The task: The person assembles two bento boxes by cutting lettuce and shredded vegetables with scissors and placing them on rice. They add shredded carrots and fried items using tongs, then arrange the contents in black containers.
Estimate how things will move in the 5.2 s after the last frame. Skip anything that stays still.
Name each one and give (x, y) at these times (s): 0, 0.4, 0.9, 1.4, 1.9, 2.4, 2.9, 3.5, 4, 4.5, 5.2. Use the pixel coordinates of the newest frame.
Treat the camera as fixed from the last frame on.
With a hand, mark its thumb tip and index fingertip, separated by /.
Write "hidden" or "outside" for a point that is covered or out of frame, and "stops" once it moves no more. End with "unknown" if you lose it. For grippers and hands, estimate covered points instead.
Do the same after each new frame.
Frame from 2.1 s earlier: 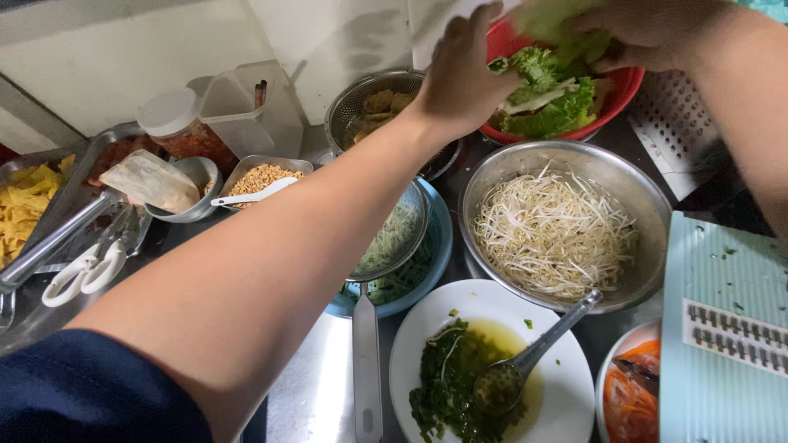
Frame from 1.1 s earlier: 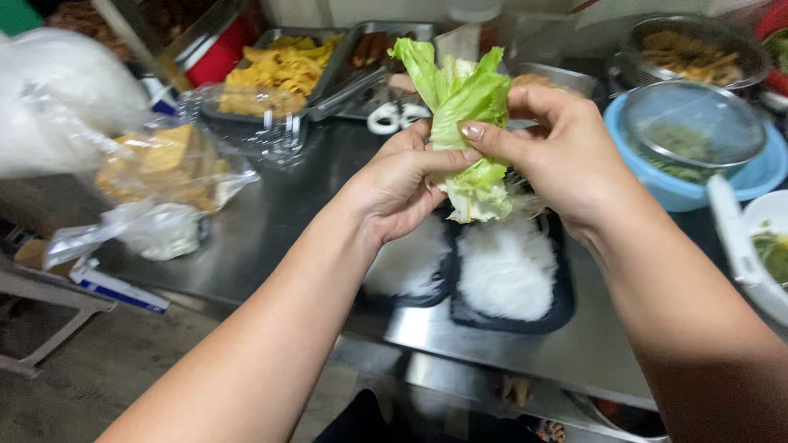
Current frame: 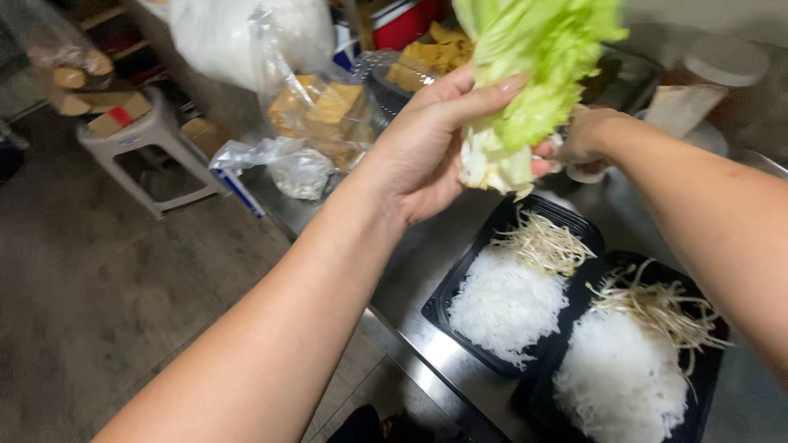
white-handled kitchen scissors: (579, 154) (580, 162) (576, 246) (463, 230) (472, 189) (431, 218) (436, 220) (443, 231) (482, 219) (470, 250) (440, 231)
bunch of pale green lettuce leaves: (523, 80) (489, 98) (487, 123) (454, 145) (443, 76) (438, 92) (441, 104) (436, 114) (451, 79) (441, 82) (457, 135)
left hand: (514, 77)/(539, 67) (485, 85)/(501, 73) (493, 129)/(497, 121) (455, 148)/(462, 141) (432, 52)/(471, 61) (444, 97)/(452, 88) (447, 108)/(453, 99) (437, 113)/(456, 118) (448, 73)/(485, 82) (457, 94)/(470, 87) (463, 153)/(462, 154)
right hand: (552, 166)/(570, 120) (583, 170)/(587, 163) (531, 273)/(591, 210) (445, 229)/(445, 242) (459, 187)/(451, 194) (375, 237)/(439, 221) (397, 232)/(415, 234) (443, 218)/(424, 235) (501, 207)/(462, 221) (456, 250)/(453, 236) (425, 211)/(417, 234)

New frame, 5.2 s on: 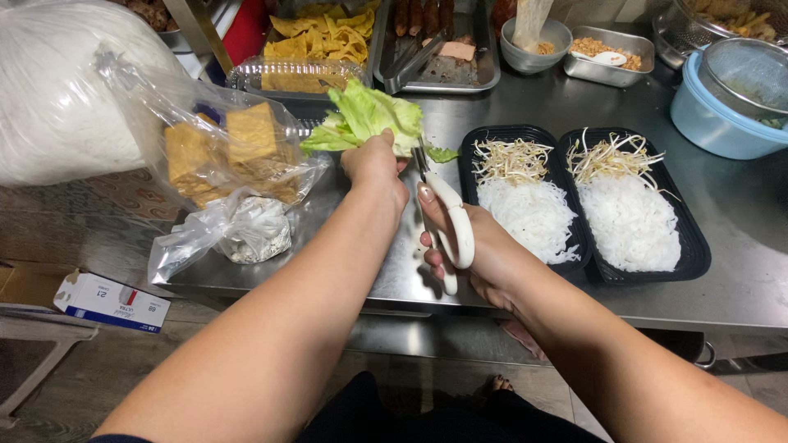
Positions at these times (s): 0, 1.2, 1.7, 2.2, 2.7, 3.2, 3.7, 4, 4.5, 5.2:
white-handled kitchen scissors: (435, 203) (586, 188) (574, 179) (581, 176) (595, 201) (577, 216) (555, 210) (586, 219) (567, 227) (559, 217)
bunch of pale green lettuce leaves: (369, 119) (502, 111) (508, 130) (514, 131) (521, 143) (513, 146) (509, 148) (487, 138) (490, 154) (507, 166)
left hand: (387, 133)/(382, 135) (472, 144)/(470, 140) (470, 131)/(472, 124) (477, 155)/(483, 129) (482, 150)/(502, 130) (471, 154)/(489, 135) (471, 161)/(484, 144) (484, 147)/(485, 151) (498, 164)/(493, 177) (482, 166)/(484, 149)
right hand: (423, 189)/(414, 219) (627, 165)/(554, 204) (629, 141)/(549, 203) (620, 126)/(550, 194) (661, 156)/(554, 208) (593, 173)/(552, 221) (573, 170)/(539, 218) (611, 189)/(551, 237) (561, 198)/(546, 232) (554, 177)/(535, 223)

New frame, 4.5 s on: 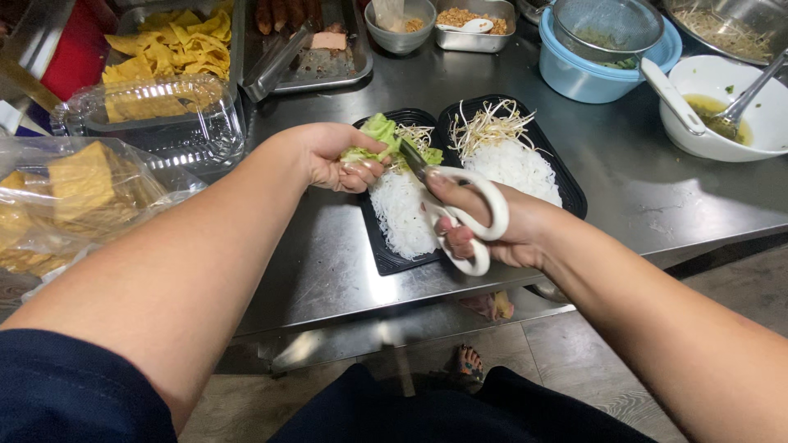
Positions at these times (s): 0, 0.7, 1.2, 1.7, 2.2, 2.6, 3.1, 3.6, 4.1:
white-handled kitchen scissors: (443, 199) (435, 191) (434, 176) (479, 172) (536, 167) (519, 177) (535, 162) (529, 172) (535, 180)
bunch of pale green lettuce leaves: (373, 139) (397, 147) (390, 133) (368, 75) (497, 115) (474, 136) (474, 123) (474, 121) (470, 119)
left hand: (385, 147)/(382, 161) (372, 152)/(371, 134) (356, 142)/(379, 117) (355, 115)/(349, 90) (502, 136)/(491, 135) (478, 122)/(472, 130) (474, 114)/(468, 114) (473, 109)/(466, 114) (469, 119)/(465, 110)
right hand: (430, 173)/(428, 208) (419, 153)/(417, 201) (442, 145)/(419, 196) (499, 128)/(457, 201) (531, 133)/(510, 172) (511, 154)/(495, 185) (546, 129)/(517, 182) (546, 134)/(508, 196) (542, 148)/(513, 196)

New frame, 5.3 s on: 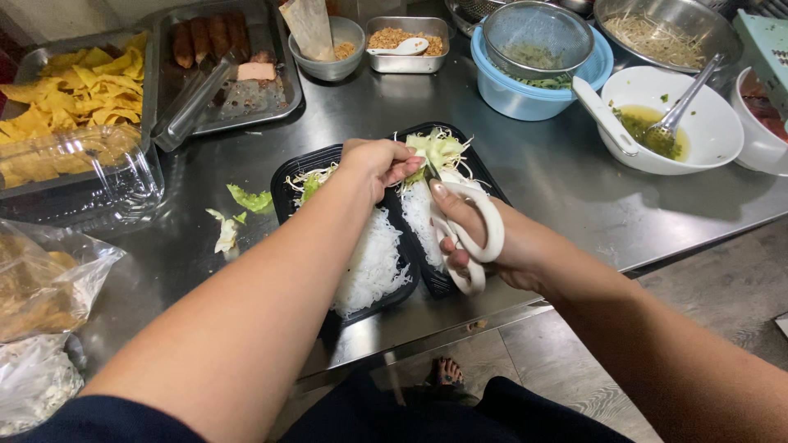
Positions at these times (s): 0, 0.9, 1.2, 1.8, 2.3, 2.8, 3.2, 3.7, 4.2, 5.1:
white-handled kitchen scissors: (451, 212) (447, 210) (457, 210) (459, 202) (410, 210) (399, 171) (405, 189) (425, 155) (505, 130) (518, 162)
bunch of pale green lettuce leaves: (419, 158) (408, 151) (384, 136) hidden hidden hidden hidden hidden hidden hidden
left hand: (409, 152)/(409, 149) (405, 152)/(406, 151) (369, 127)/(371, 128) (237, 200)/(236, 193) (335, 184)/(324, 164) (283, 198)/(277, 190) (312, 192)/(311, 186) (297, 173)/(301, 170) (349, 155)/(331, 137) (243, 150)/(232, 146)
right hand: (437, 181)/(429, 221) (430, 190)/(426, 226) (461, 162)/(443, 229) (462, 172)/(471, 209) (431, 255)/(465, 165) (438, 181)/(432, 142) (447, 202)/(441, 152) (472, 169)/(458, 103) (508, 146)/(496, 102) (508, 166)/(513, 143)

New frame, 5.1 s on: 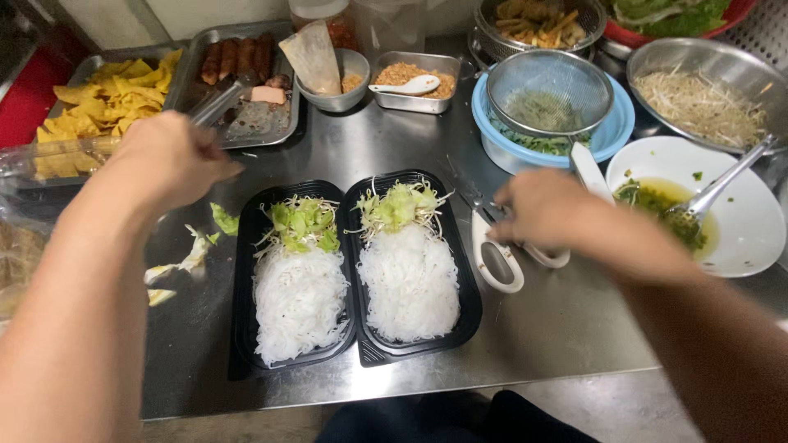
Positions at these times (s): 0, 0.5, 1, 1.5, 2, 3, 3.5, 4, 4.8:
white-handled kitchen scissors: (499, 234) (505, 229) (505, 229) (505, 229) (510, 221) (516, 211) (544, 194) (521, 119) (326, 275)
curly green lettuce leaf: hidden hidden outside (504, 68) (279, 141) (162, 120) outside (76, 312) (281, 189)
left hand: (228, 179)/(221, 173) (520, 96)/(509, 84) outside (503, 84)/(495, 60) (246, 125)/(268, 146) (143, 152)/(188, 125) outside unknown
right hand: (499, 230)/(514, 204) (673, 16)/(682, 14) outside outside/(497, 2) (279, 109)/(286, 112) (522, 235)/(532, 199) (541, 210)/(557, 174) (541, 144)/(551, 93) (335, 279)/(321, 300)

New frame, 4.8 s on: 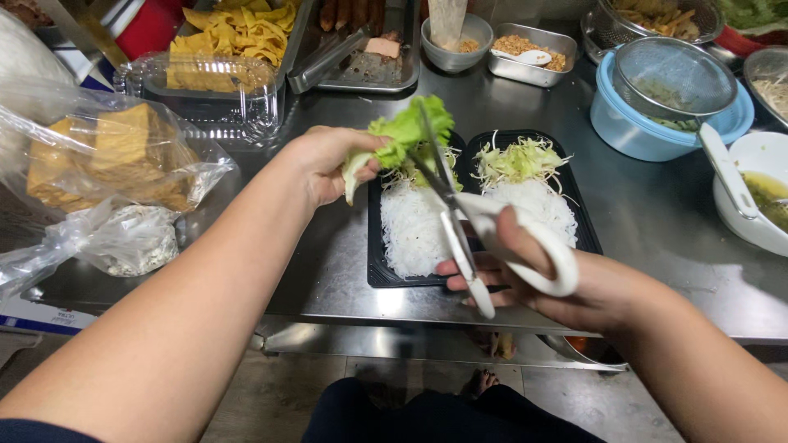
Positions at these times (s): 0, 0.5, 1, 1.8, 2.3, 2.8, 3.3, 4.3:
white-handled kitchen scissors: (465, 215) (446, 228) (481, 233) (545, 207) (479, 143) (492, 116) (485, 126) (462, 224)
curly green lettuce leaf: (400, 138) (422, 160) (392, 120) (433, 172) (452, 100) (443, 140) (428, 135) (407, 141)
left hand: (382, 140)/(386, 146) (387, 162)/(394, 165) (386, 116)/(387, 110) (415, 183)/(405, 166) (437, 115)/(438, 91) (433, 140)/(417, 101) (409, 119)/(415, 117) (391, 132)/(390, 134)
right hand: (510, 209)/(449, 241) (473, 211)/(437, 249) (502, 221)/(477, 261) (566, 186)/(539, 218) (450, 110)/(447, 135) (455, 118)/(471, 117) (464, 131)/(467, 129) (491, 189)/(447, 231)

